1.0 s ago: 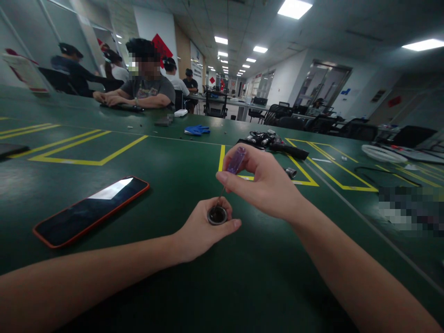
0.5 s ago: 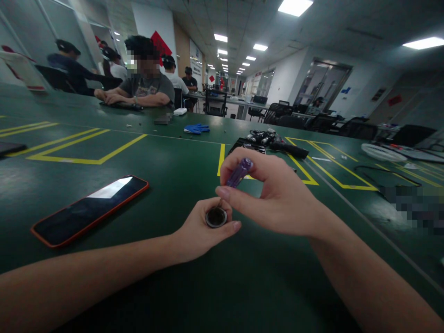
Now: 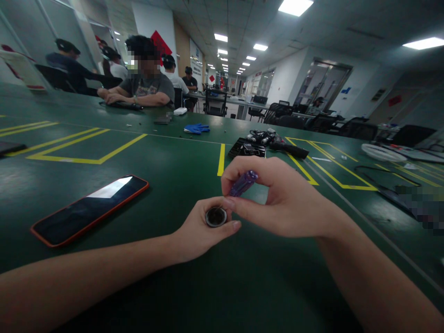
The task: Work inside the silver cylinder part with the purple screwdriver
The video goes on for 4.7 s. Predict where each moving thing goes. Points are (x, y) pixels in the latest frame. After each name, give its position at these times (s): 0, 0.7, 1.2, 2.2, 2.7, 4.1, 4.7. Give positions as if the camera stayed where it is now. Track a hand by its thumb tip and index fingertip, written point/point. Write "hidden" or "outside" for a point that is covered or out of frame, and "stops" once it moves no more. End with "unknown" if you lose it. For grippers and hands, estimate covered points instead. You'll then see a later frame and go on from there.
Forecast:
purple-handled screwdriver: (239, 187) (264, 201) (266, 200) (261, 223) (260, 221) (256, 220) (235, 181)
left hand: (239, 226)/(230, 218) (236, 222)/(227, 222) (235, 216)/(227, 216) (238, 219)/(227, 216) (236, 211)/(226, 211) (237, 216)/(227, 214) (237, 215)/(224, 215)
right hand: (227, 204)/(226, 198) (251, 208)/(255, 207) (257, 198)/(259, 197) (249, 229)/(252, 227) (250, 230)/(252, 225) (246, 225)/(249, 223) (214, 186)/(226, 189)

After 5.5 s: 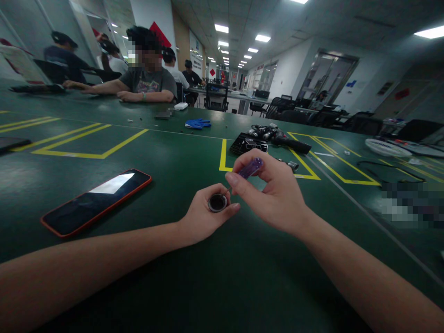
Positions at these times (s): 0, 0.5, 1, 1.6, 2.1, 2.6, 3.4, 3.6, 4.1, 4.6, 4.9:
silver cylinder part: (217, 203) (218, 203) (217, 202) (213, 181) (219, 170) (223, 161) (221, 153) (221, 151) (221, 151) (235, 158) (242, 179)
purple-handled screwdriver: (243, 173) (239, 175) (252, 171) (316, 188) hidden hidden (311, 127) (304, 131) (312, 126) (292, 149) (287, 180)
left hand: (241, 208)/(229, 206) (241, 208)/(227, 208) (241, 207)/(229, 206) (217, 170)/(218, 170) unknown
right hand: (228, 180)/(235, 179) (222, 181)/(229, 182) (235, 175)/(242, 175) (316, 176)/(319, 185) unknown

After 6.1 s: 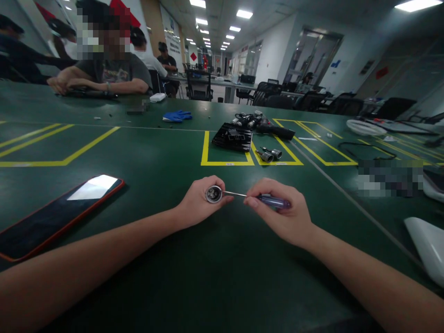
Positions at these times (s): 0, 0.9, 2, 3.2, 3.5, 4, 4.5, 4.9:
silver cylinder part: (214, 194) (217, 198) (218, 201) stops
left hand: (232, 199)/(223, 195) (232, 200)/(224, 200) (231, 203)/(225, 203) (231, 204)/(224, 206) stops
right hand: (249, 204)/(249, 203) (242, 193)/(242, 201) (245, 193)/(245, 200) (246, 196)/(245, 203) (244, 200)/(245, 206) (245, 195)/(245, 202) (243, 203)/(243, 209) (246, 195)/(245, 201)

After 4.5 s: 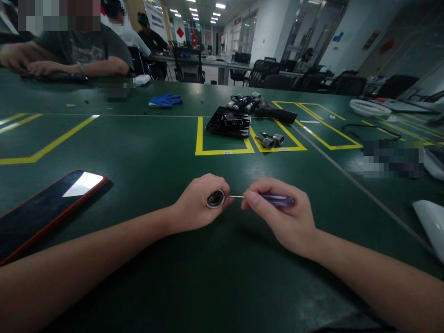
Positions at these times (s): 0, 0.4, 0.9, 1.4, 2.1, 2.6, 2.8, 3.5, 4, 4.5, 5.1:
purple-handled screwdriver: (262, 198) (260, 191) (261, 191) (264, 199) (261, 192) (260, 193) (261, 192) (259, 194) (264, 203) (265, 208) (268, 216)
right hand: (246, 198)/(246, 205) (249, 189)/(248, 196) (249, 187)/(249, 193) (249, 196)/(248, 204) (251, 188)/(250, 193) (250, 190)/(249, 198) (251, 188)/(250, 193) (244, 197)/(251, 198) (246, 202)/(253, 207) (248, 210)/(253, 215) (252, 215)/(254, 225)

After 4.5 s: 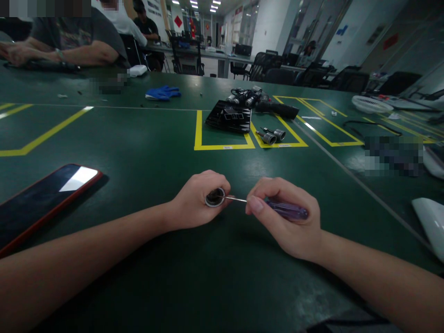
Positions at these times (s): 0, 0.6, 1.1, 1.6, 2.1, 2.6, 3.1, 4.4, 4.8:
purple-handled screwdriver: (267, 204) (270, 213) (269, 213) (266, 208) (266, 213) (270, 216) (268, 214) (263, 212) (263, 210)
right hand: (249, 206)/(254, 212) (253, 212)/(255, 222) (253, 212)/(254, 224) (250, 208)/(248, 216) (249, 216)/(250, 223) (251, 218)/(254, 226) (249, 214)/(251, 222) (247, 213)/(249, 220) (246, 212)/(249, 219)

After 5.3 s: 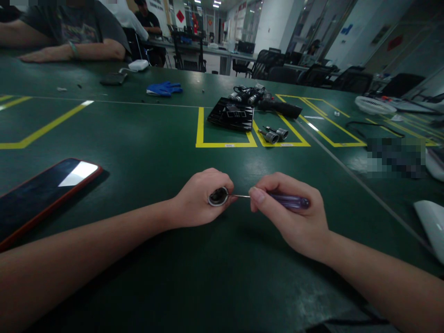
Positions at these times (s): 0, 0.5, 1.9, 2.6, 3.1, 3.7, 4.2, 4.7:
right hand: (252, 196)/(256, 207) (253, 192)/(257, 204) (254, 192)/(256, 203) (253, 198)/(255, 207) (253, 192)/(255, 203) (253, 198)/(255, 206) (250, 198)/(253, 208) (255, 188)/(255, 196)

